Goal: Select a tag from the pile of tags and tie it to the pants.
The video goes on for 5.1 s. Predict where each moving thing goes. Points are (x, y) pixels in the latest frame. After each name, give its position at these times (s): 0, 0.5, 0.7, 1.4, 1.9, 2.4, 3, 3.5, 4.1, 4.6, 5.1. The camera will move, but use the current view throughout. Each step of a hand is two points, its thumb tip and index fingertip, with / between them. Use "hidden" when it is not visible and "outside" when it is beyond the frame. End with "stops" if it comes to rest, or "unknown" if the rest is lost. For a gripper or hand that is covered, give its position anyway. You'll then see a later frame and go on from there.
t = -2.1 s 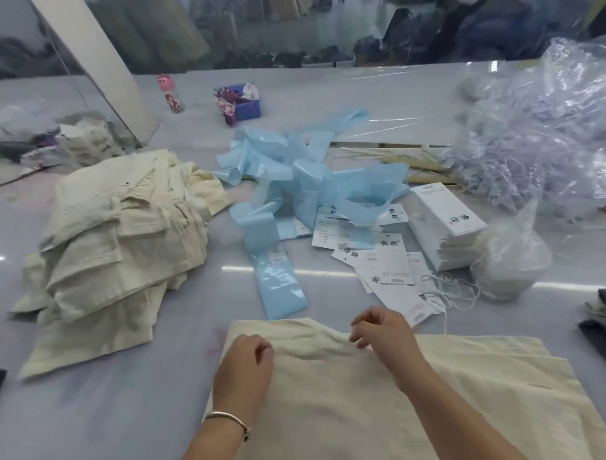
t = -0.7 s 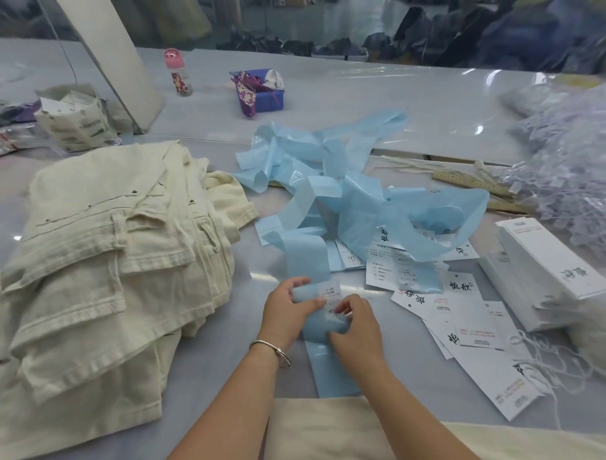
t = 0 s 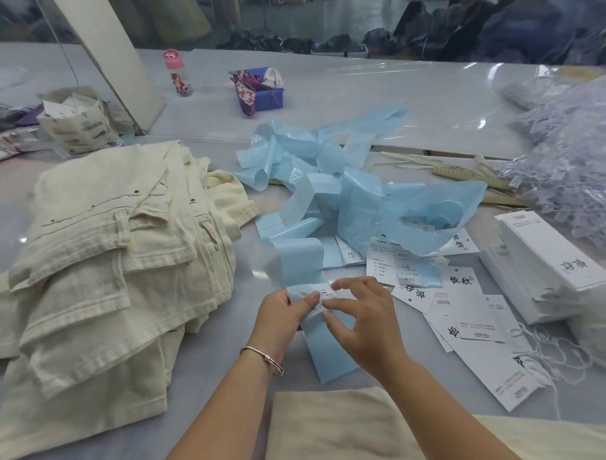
long blue backing strip: (312, 296) (314, 297) (313, 298) (292, 281) stops
small printed sticker: (324, 295) (328, 304) (329, 305) (364, 288) (442, 349) (437, 322) (438, 330) (386, 316) (543, 401) outside outside
white hang tag: (469, 304) (469, 304) (469, 304) (469, 304) (469, 304) (469, 304) (475, 302) (506, 307) outside outside outside
left hand: (319, 293)/(320, 295) (325, 309)/(327, 293) (326, 311)/(325, 294) (361, 285)/(372, 290) (426, 346)/(420, 342) (414, 332)/(409, 324) (414, 349)/(404, 330) (432, 392)/(372, 308) outside/(595, 394) outside outside
right hand: (325, 312)/(324, 305) (327, 313)/(329, 306) (334, 308)/(333, 311) (413, 297)/(429, 294) (446, 328)/(472, 314) (449, 315)/(494, 302) (452, 316)/(495, 296) (527, 336)/(508, 300) outside outside outside

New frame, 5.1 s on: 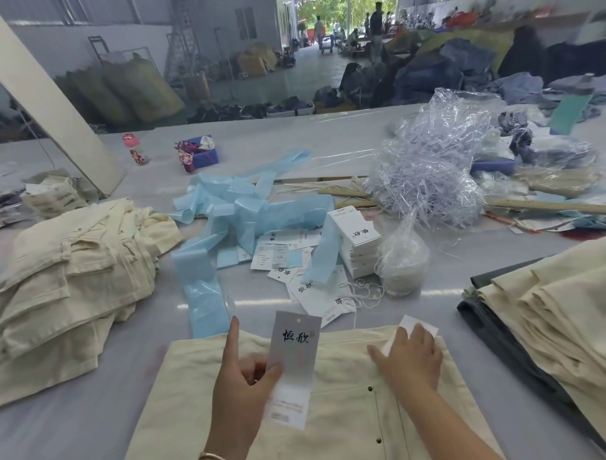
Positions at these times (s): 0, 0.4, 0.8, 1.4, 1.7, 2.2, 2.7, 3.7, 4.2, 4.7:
small printed sticker: (231, 308) (230, 309) (211, 306) (222, 286) (238, 286) (271, 286) (313, 287) (357, 329) (360, 330) (371, 352)
white hang tag: (292, 370) (276, 365) (249, 339) (263, 319) (295, 343) (363, 356) (372, 359) (377, 345) (380, 356) (386, 373)
white hang tag: (409, 334) (396, 322) (312, 264) (321, 279) stops
left hand: (280, 365)/(233, 313) (274, 365)/(236, 316) (250, 352)/(215, 312) (265, 326)/(226, 292) (285, 331)/(248, 295) (341, 348)/(284, 283) (369, 345)/(311, 287) (361, 345)/(344, 330) (367, 348)/(311, 293) (368, 373)/(341, 318)
right hand: (370, 340)/(401, 322) (407, 325)/(403, 324) (326, 269)/(320, 259) (304, 294)/(299, 275) (311, 353)/(304, 322) (361, 364)/(364, 295) (362, 363)/(370, 289) (363, 371)/(366, 308) (361, 367)/(369, 312) (374, 334)/(374, 321)

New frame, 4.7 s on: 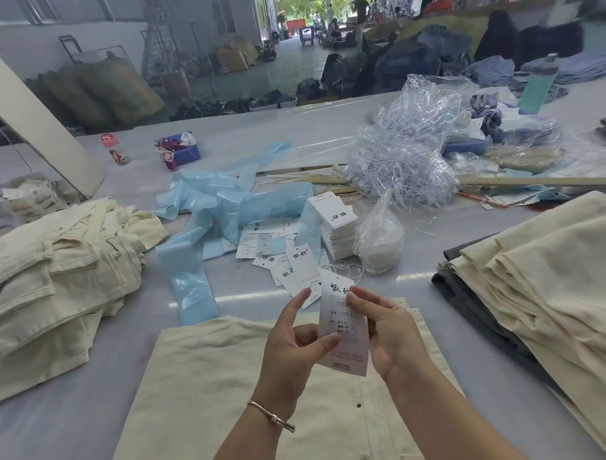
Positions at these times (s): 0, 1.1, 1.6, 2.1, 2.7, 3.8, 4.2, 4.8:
small printed sticker: (343, 318) (297, 338) (303, 341) (343, 393) (356, 388) hidden hidden hidden
white hang tag: (342, 322) (298, 340) (304, 341) (343, 397) (357, 386) (380, 388) (424, 381) (429, 377)
white tag string: hidden (339, 281) (351, 280) (389, 312) (351, 340) (405, 346) (431, 335) (433, 348)
left hand: (340, 337)/(314, 291) (287, 333)/(289, 328) (294, 330)/(297, 328) (341, 331)/(348, 329) (340, 337)/(346, 327) (399, 348)/(395, 337) (427, 332)/(425, 320) (423, 351)/(416, 337)
right hand: (343, 300)/(345, 291) (329, 294)/(343, 294) (345, 273)/(352, 270) (392, 321)/(395, 319) (350, 339)/(356, 357) (395, 353)/(395, 365) (428, 339)/(429, 326) (439, 338)/(442, 342)

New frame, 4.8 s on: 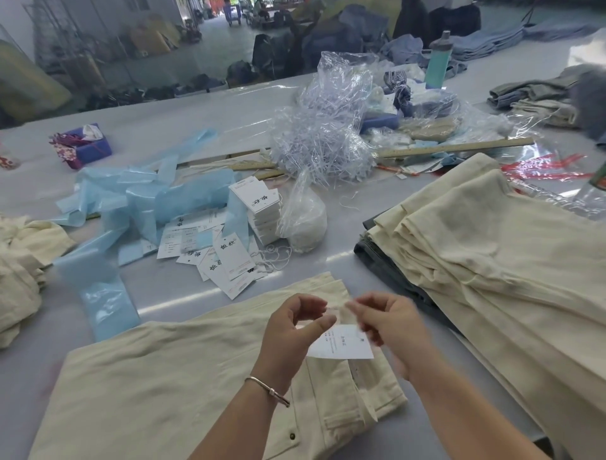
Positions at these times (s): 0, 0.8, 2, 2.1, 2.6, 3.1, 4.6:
white hang tag: (339, 342) (362, 347) (359, 359) (360, 359) (378, 382) (378, 386) (369, 404)
white tag string: (341, 315) (337, 407) (346, 401) (346, 401) (330, 391) (336, 378) (341, 376)
left hand: (333, 319)/(326, 308) (341, 399)/(332, 400) (318, 361)/(317, 367) (319, 358)/(318, 362) (317, 368)/(318, 364) (331, 367)/(331, 370) (336, 368)/(337, 371)
right hand: (347, 304)/(349, 307) (336, 412)/(336, 412) (405, 385)/(358, 359) (393, 374)/(365, 363) (356, 368)/(345, 358) (350, 366)/(349, 370) (339, 371)/(343, 359)

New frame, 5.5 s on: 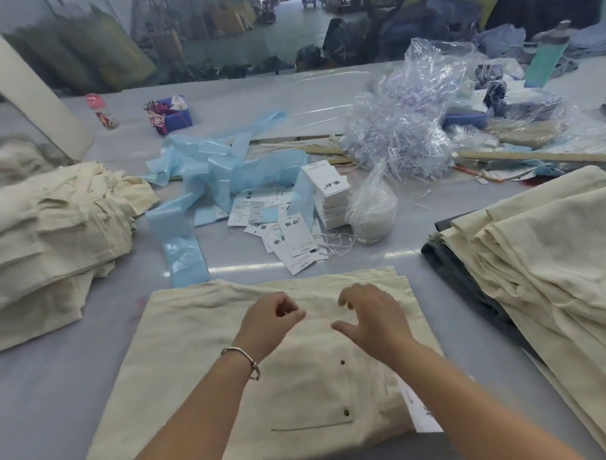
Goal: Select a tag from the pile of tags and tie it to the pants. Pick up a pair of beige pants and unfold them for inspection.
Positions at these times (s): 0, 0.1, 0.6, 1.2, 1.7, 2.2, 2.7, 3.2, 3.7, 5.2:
beige pants: (275, 365) (275, 365) (240, 410) outside outside outside outside stops
beige pants: (43, 199) (43, 199) (43, 199) (43, 199) (43, 199) (43, 199) (43, 199) (43, 199) (49, 209) (82, 271)
white hang tag: (421, 406) (421, 406) outside outside outside hidden hidden hidden hidden hidden
left hand: (305, 314)/(297, 315) (236, 315)/(228, 306) (151, 371)/(131, 369) (339, 290)/(330, 277) outside (603, 279)/(589, 278) (366, 208)/(370, 201) (10, 248)/outside (49, 217)/(33, 193) outside
right hand: (325, 322)/(335, 299) (306, 329)/(320, 270) (299, 343)/(322, 328) outside unknown

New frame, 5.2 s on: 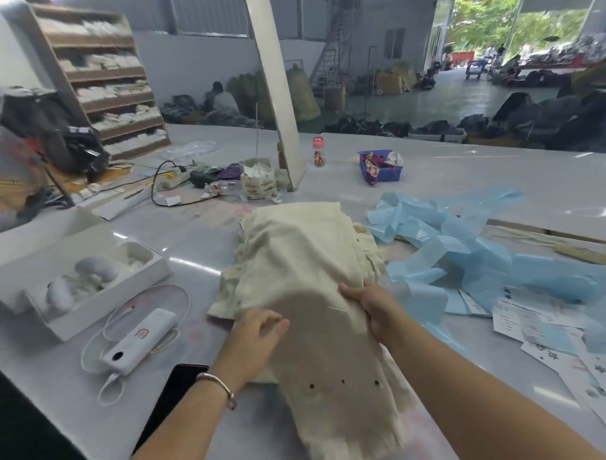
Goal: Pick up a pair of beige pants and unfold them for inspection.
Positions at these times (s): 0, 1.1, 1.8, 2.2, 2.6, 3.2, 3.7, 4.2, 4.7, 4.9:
beige pants: (317, 313) (321, 336) (348, 358) (463, 447) outside outside outside outside outside outside
left hand: (287, 324)/(284, 322) (260, 352)/(271, 342) outside unknown
right hand: (334, 290)/(334, 279) (364, 341)/(353, 338) unknown

